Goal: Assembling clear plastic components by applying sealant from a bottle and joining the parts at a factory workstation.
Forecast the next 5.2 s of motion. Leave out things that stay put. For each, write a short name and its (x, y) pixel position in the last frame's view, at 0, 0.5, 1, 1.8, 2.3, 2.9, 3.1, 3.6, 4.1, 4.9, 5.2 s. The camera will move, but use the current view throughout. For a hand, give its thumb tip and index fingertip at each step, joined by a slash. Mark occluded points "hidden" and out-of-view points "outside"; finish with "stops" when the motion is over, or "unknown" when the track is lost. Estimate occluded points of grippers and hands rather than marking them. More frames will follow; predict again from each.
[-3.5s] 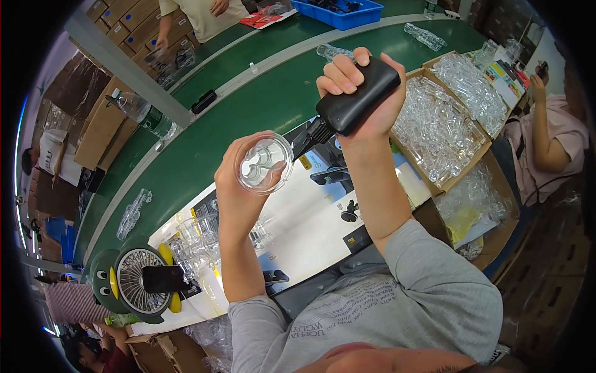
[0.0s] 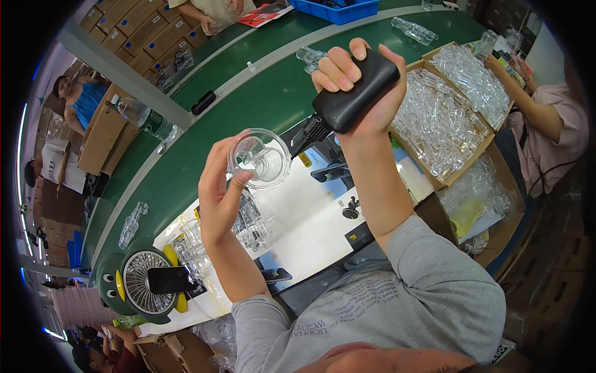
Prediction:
black sealant squeeze bottle: (352, 95) hidden hidden hidden (356, 98) (356, 103) (356, 104) (353, 110) (351, 118) (346, 128) (349, 126)
clear plastic flanged tube part: (259, 160) (260, 161) (262, 166) (272, 187) (279, 197) (286, 210) (286, 212) (289, 218) (293, 220) stops
left hand: (254, 171)/(244, 138) (254, 170)/(247, 139) (252, 170)/(250, 140) (263, 186)/(268, 158) (268, 195)/(282, 168) (277, 202)/(295, 182) (275, 203)/(295, 185) (281, 208)/(303, 195) (286, 207)/(300, 206) (291, 207)/(302, 198) (291, 211)/(304, 199)

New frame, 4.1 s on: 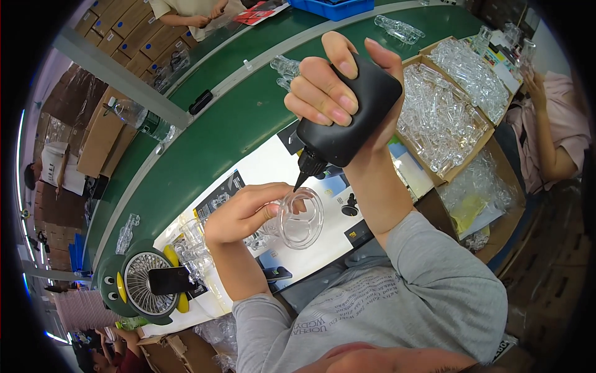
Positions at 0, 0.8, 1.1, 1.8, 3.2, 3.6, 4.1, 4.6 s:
black sealant squeeze bottle: (346, 116) (342, 126) (345, 123) (247, 117) (257, 176) stops
clear plastic flanged tube part: (292, 219) (291, 219) (291, 220) (218, 202) (248, 89) (307, 73) (290, 67) (237, 112)
clear plastic body with side tubes: (289, 72) (289, 72) (289, 72) (289, 72) (289, 72) (289, 72) (251, 96) (38, 260)
left hand: (284, 206)/(298, 205) (289, 207)/(300, 197) (289, 210)/(302, 198) (207, 213)/(205, 185) (320, 166)/(287, 120) (219, 169)/(217, 151) (170, 185)/(178, 171) (154, 156)/(165, 136)
right hand: (372, 40)/(362, 74) (366, 45)/(356, 88) (370, 44)/(360, 84) (233, 115)/(241, 110) (244, 80)/(229, 87) (294, 70)/(292, 74) (277, 62)/(273, 68) (221, 140)/(212, 122)

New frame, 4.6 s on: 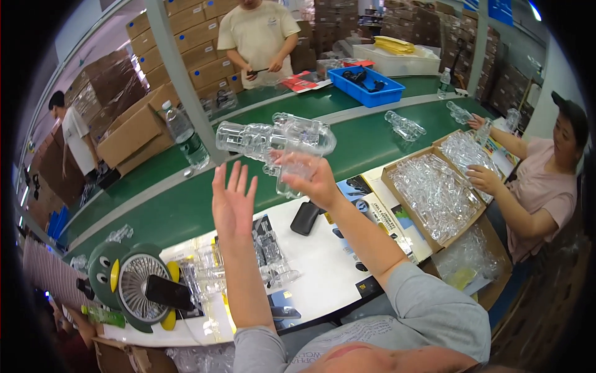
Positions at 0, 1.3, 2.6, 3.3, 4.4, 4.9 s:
clear plastic flanged tube part: (303, 163) (285, 220) (283, 232) (291, 242) (327, 275) hidden
clear plastic body with side tubes: (272, 142) (191, 233) (196, 241) (205, 291) (241, 298) hidden
left hand: (217, 171)/(223, 161) (133, 250)/(133, 212) (139, 265)/(133, 218) (170, 363)/(129, 310) (157, 359)/(117, 307) (168, 264)/(143, 209)
right hand: (284, 181)/(279, 165) (303, 243)/(275, 201) (299, 255)/(267, 213) (288, 267)/(266, 246) (272, 298)/(254, 282) (254, 305)/(243, 286)

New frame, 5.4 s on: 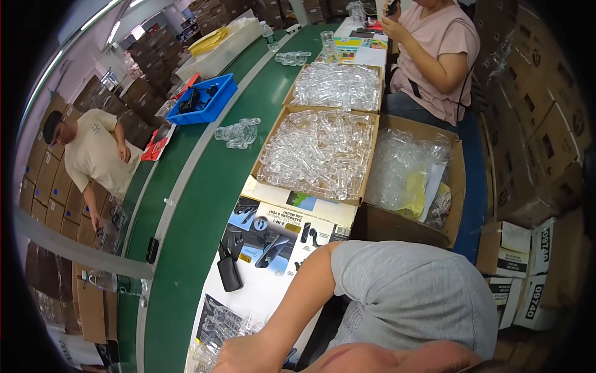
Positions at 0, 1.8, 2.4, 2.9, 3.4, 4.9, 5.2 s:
black sealant squeeze bottle: (229, 271) (229, 271) (229, 271) (229, 280) (194, 274) (227, 230) (225, 232)
clear plastic flanged tube part: hidden (227, 310) (180, 333) outside (168, 368) (200, 286) (201, 287)
right hand: outside/(220, 370) (224, 307)/(214, 299) (169, 319)/(169, 314) (219, 280)/(203, 281) (208, 276)/(184, 271) (216, 164)/(204, 202) (212, 168)/(202, 205)

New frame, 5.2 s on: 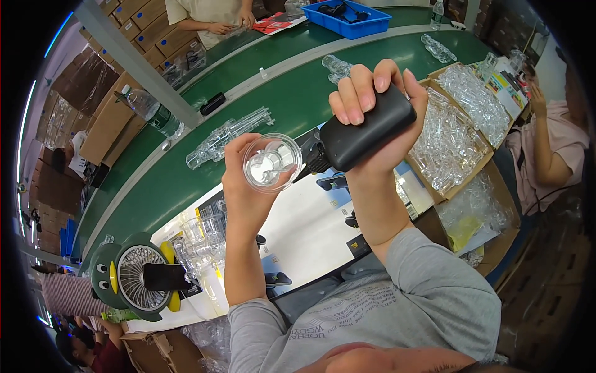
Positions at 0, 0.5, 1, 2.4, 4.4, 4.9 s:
black sealant squeeze bottle: (364, 131) (367, 128) (368, 123) (370, 115) (375, 112) (375, 113)
clear plastic flanged tube part: (271, 163) (271, 165) (270, 167) (272, 174) (277, 181) (276, 182)
right hand: (412, 71)/(387, 90) (414, 71)/(389, 87) (416, 68)/(392, 85) (413, 65)/(393, 79) (416, 66)/(401, 80) (416, 66)/(402, 80)

